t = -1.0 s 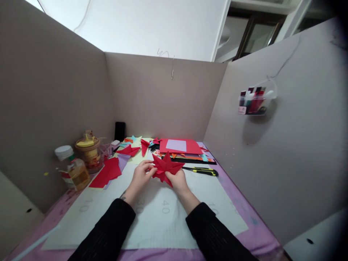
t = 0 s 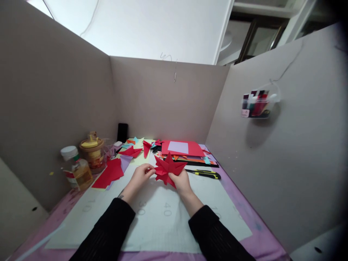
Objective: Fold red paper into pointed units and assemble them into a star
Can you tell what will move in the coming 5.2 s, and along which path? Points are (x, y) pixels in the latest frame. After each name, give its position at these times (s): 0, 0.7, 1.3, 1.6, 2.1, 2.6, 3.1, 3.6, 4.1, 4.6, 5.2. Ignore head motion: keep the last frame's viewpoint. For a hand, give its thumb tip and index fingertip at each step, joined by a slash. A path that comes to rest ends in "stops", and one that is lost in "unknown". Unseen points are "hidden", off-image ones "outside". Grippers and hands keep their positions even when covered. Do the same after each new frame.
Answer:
left hand: (155, 170)/(155, 172) (155, 168)/(151, 167) (158, 170)/(159, 166) (157, 169)/(159, 169) (156, 168)/(156, 168) (154, 168)/(155, 171) (157, 170)/(158, 170) (158, 170)/(160, 169) (156, 167)/(157, 171) (158, 169)/(159, 170) (157, 169)/(157, 172)

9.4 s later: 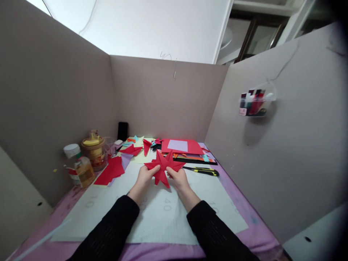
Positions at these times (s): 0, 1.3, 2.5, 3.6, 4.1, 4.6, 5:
red paper star assembly: (164, 166) (159, 176) (164, 165) (173, 161) (173, 159) (178, 155) (170, 160)
folded red paper pointed unit: (146, 146) (146, 146) (146, 146) (148, 146) (148, 140) (160, 167) (156, 166)
left hand: (161, 166)/(160, 164) (157, 175)/(157, 171) (158, 167)/(151, 158) (146, 138)/(143, 139) (150, 132)/(148, 132) (160, 158)/(152, 154) (150, 159)/(150, 161)
right hand: (167, 167)/(168, 169) (177, 174)/(163, 173) (172, 172)/(165, 167) (178, 162)/(174, 161) (178, 163)/(173, 161) (183, 161)/(178, 156) (176, 172)/(169, 163)

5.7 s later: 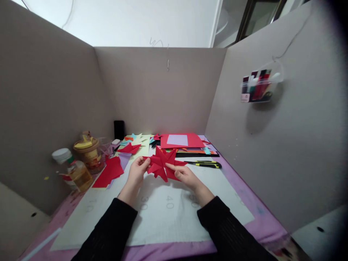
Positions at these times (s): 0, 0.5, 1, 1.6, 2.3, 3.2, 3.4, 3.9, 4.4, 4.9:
red paper star assembly: (167, 160) (167, 163) (167, 162) (166, 163) (166, 164) (164, 167) (164, 171) (168, 177) stops
folded red paper pointed unit: (157, 166) (156, 169) (155, 169) (154, 170) (155, 171) (151, 171) (151, 175) (155, 179) (157, 180) (157, 182)
left hand: (151, 159)/(148, 162) (153, 159)/(149, 164) (152, 159)/(148, 163) (151, 158)/(146, 163) (158, 165)/(153, 159) (157, 165)/(153, 161) (158, 168)/(154, 163) (163, 174)/(158, 168) (159, 166)/(159, 161) (157, 167)/(159, 164)
right hand: (175, 172)/(166, 164) (174, 170)/(165, 166) (176, 170)/(166, 166) (174, 173)/(164, 167) (171, 178)/(163, 170) (186, 160)/(174, 162) (186, 166)/(175, 169) (176, 191)/(164, 179) (175, 191)/(165, 179) (178, 191)/(167, 181)

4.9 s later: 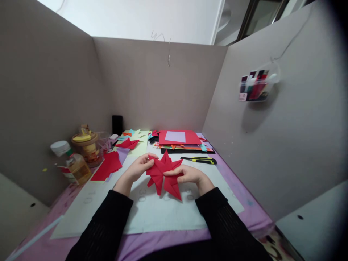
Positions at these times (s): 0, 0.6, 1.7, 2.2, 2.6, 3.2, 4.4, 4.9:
red paper star assembly: (167, 172) (168, 172) (166, 174) (167, 173) (166, 172) (166, 173) (166, 167) (166, 163)
folded red paper pointed unit: (156, 175) (156, 176) (157, 179) (157, 177) (156, 176) (156, 176) (155, 171) (156, 165)
left hand: (156, 160)/(157, 159) (157, 162)/(156, 160) (152, 167)/(157, 167) (153, 163)/(153, 167) (150, 166)/(154, 166) (155, 161)/(152, 159) (153, 162)/(156, 162) (154, 159)/(155, 161)

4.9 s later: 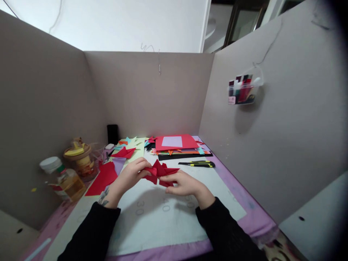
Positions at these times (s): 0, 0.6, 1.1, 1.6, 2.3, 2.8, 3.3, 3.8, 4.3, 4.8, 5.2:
folded red paper pointed unit: (152, 175) (152, 176) (153, 176) (152, 177) (152, 179) (152, 185) (152, 182) (151, 174) stops
left hand: (150, 169)/(152, 171) (150, 169)/(152, 169) (151, 173)/(155, 172) (149, 168)/(149, 170) (152, 168)/(154, 170) (151, 166)/(154, 167) (154, 168)/(155, 170) (150, 162)/(144, 152) (150, 161)/(147, 165) (150, 162)/(147, 169) (151, 165)/(147, 158)
right hand: (166, 191)/(158, 184) (166, 187)/(158, 183) (167, 187)/(160, 186) (166, 187)/(156, 179) (164, 188)/(156, 179) (164, 190)/(156, 181) (165, 187)/(156, 182) (164, 185)/(158, 174) (165, 184)/(158, 173) (165, 184)/(159, 173) (167, 179)/(161, 166)

